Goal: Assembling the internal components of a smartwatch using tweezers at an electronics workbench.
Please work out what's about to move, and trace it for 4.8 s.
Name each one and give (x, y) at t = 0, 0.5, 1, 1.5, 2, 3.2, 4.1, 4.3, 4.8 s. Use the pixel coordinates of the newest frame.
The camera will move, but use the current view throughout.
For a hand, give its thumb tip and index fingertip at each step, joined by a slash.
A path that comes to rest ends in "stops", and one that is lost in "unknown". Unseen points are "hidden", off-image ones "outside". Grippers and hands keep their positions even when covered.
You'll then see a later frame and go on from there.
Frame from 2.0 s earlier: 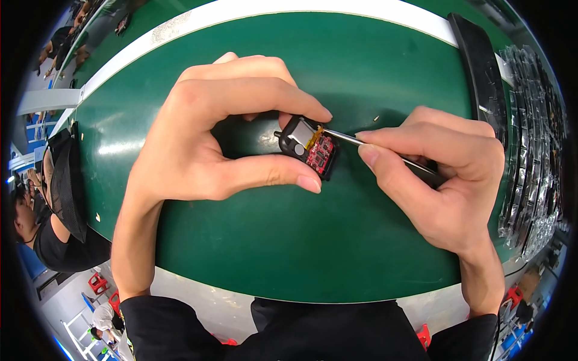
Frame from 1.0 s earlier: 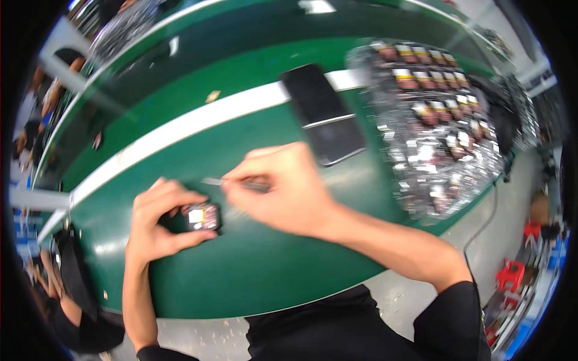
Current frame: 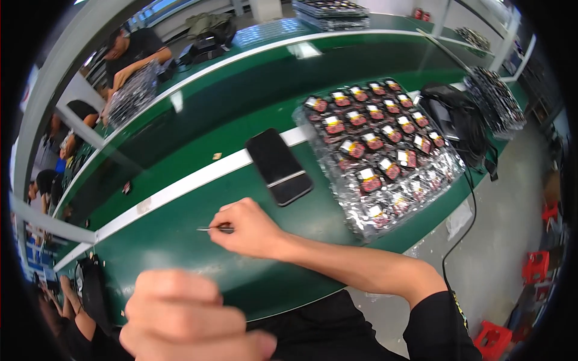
metal tweezers: (217, 229) (224, 224) (230, 221) (226, 228) (231, 230) (230, 236) stops
open smartwatch case with red circuit board: (126, 188) (126, 188) (139, 177) (192, 234) (198, 236) (203, 243) stops
left hand: outside (161, 289)/(156, 283) (149, 174)/(137, 165) (205, 244)/(202, 212) (208, 254)/(200, 225) (211, 266)/(205, 233) (206, 270)/(203, 238) stops
right hand: (214, 233)/(215, 230) (222, 227)/(222, 222) (225, 224)/(224, 218) (229, 231)/(223, 225) (230, 233)/(225, 228) (233, 238)/(226, 234) stops

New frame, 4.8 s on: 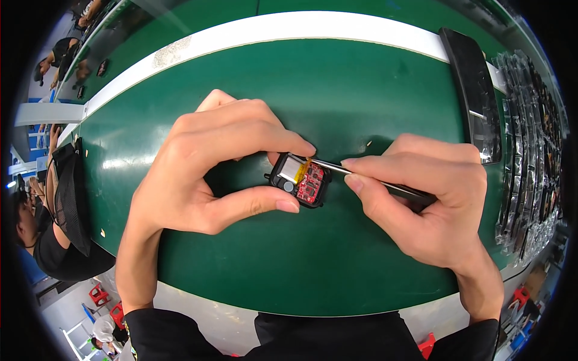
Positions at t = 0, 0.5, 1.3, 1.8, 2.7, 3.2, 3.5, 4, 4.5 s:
metal tweezers: (366, 178) (363, 177) (374, 156) (330, 125) (340, 135) (345, 141) (360, 136) (397, 122) (392, 147)
open smartwatch case with red circuit board: (301, 180) (297, 179) (296, 177) (388, 219) hidden hidden hidden hidden hidden
open smartwatch case with red circuit board: hidden hidden hidden hidden hidden hidden (145, 40) (325, 172) (320, 176)
left hand: (287, 224)/(295, 150) (285, 220)/(290, 151) (285, 208)/(299, 154) (374, 256)/(384, 146) (552, 192)/(564, 187) (176, 18)/(172, 9) (155, 39)/(147, 32) (308, 215)/(341, 118) (313, 209)/(322, 152)
right hand: (366, 181)/(354, 168) (365, 184)/(354, 169) (369, 155)/(365, 149) (330, 133)/(325, 127) (289, 144)/(282, 110) (340, 151)/(335, 136) (351, 141)/(350, 129) (393, 129)/(384, 116) (385, 154)/(382, 135)

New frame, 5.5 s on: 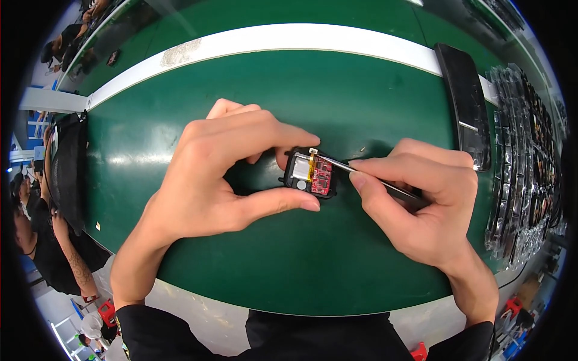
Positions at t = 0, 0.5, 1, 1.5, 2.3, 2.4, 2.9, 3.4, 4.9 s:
metal tweezers: (365, 177) (360, 177) (363, 182) (363, 187) (368, 183) (371, 171) (356, 141) hidden (364, 147)
open smartwatch case with red circuit board: (310, 172) (310, 172) (303, 180) (301, 185) (301, 182) (302, 181) (285, 181) (545, 248) (551, 249)
left hand: (301, 214)/(305, 146) (301, 210)/(300, 146) (286, 224)/(295, 154) (292, 221)/(298, 159) (291, 216)/(298, 161) (292, 214)/(299, 157) (279, 204)/(278, 149) (530, 261)/(548, 232) (183, 30)/(169, 20)
right hand: (367, 180)/(359, 167) (362, 179)/(355, 159) (365, 185)/(356, 170) (363, 188)/(351, 176) (366, 181)/(362, 175) (370, 172)/(366, 164) (351, 142)/(345, 132) (281, 140)/(290, 125) (352, 150)/(349, 139)

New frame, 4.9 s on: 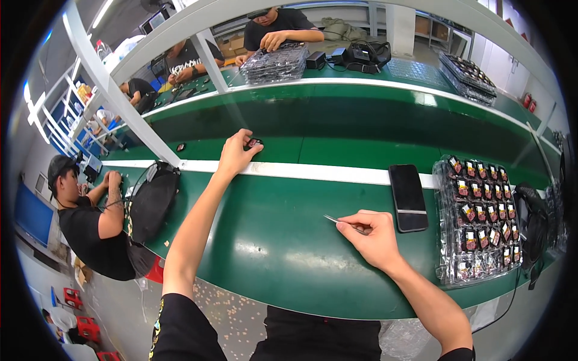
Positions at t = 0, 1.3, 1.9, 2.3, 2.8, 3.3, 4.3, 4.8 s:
metal tweezers: (347, 224) (355, 227) (348, 237) (349, 237) (347, 237) (348, 239) (348, 244) (353, 232)
open smartwatch case with red circuit board: (253, 143) (325, 235) (323, 237) (323, 235) (324, 233) (319, 236) stops
left hand: (259, 147)/(251, 136) (317, 252)/(326, 225) (314, 257)/(322, 226) (313, 256)/(320, 225) (315, 252)/(320, 224) (308, 255)/(316, 224) (311, 257)/(316, 232) (309, 256)/(320, 228)
right hand: (340, 225)/(340, 221) (354, 229)/(353, 222) (347, 239)/(344, 233) (347, 238)/(344, 232) (348, 238)/(344, 228) (348, 240)/(343, 233) (348, 245)/(342, 238) (351, 233)/(349, 227)

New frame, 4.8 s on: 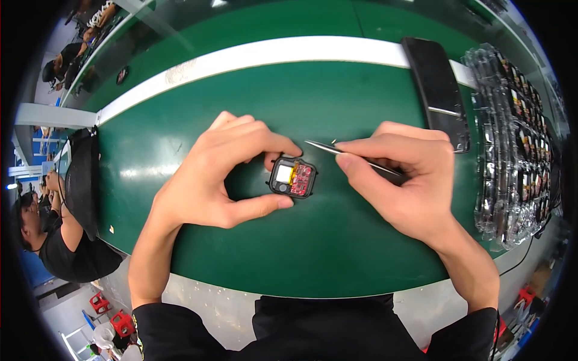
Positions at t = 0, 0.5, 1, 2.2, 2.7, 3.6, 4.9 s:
metal tweezers: (354, 158) (330, 140) hidden (351, 147) (362, 136) (346, 176) (340, 174)
open smartwatch case with red circuit board: (293, 177) (243, 140) (538, 212) (534, 217) stops
open smartwatch case with red circuit board: hidden hidden hidden (170, 61) (280, 154) (292, 176) (287, 176)
left hand: (281, 206)/(290, 155) (251, 165)/(243, 119) (524, 228)/(542, 197) (189, 64)/(185, 38) (274, 187)/(280, 114) (285, 209)/(289, 155) (276, 216)/(280, 154)
right hand: (350, 160)/(345, 149) (325, 142)/(323, 135) (314, 144)/(310, 124) (341, 150)/(338, 141) (358, 142)/(352, 132) (343, 174)/(342, 170) (339, 174)/(328, 161)

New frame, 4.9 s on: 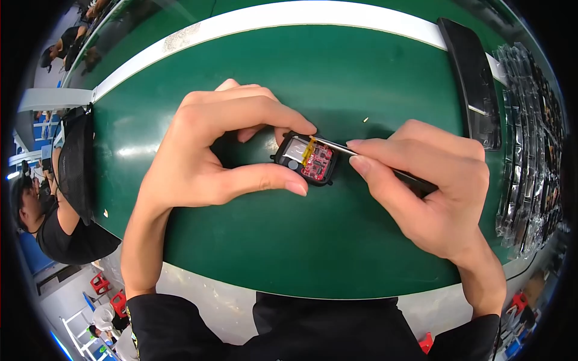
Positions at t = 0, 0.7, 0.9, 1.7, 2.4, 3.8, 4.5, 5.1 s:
metal tweezers: (370, 161) (371, 166) (371, 168) (363, 132) (329, 105) (382, 111) (420, 88) (403, 105)
open smartwatch case with red circuit board: (306, 159) (304, 164) (305, 166) (280, 159) (542, 232) (543, 238) stops
left hand: (289, 206)/(298, 131) (288, 204)/(299, 136) (291, 203)/(303, 140) (273, 187)/(276, 137) (527, 241)/(548, 220) (217, 50)/(214, 48) (311, 149)/(333, 111) (318, 138)/(336, 130)

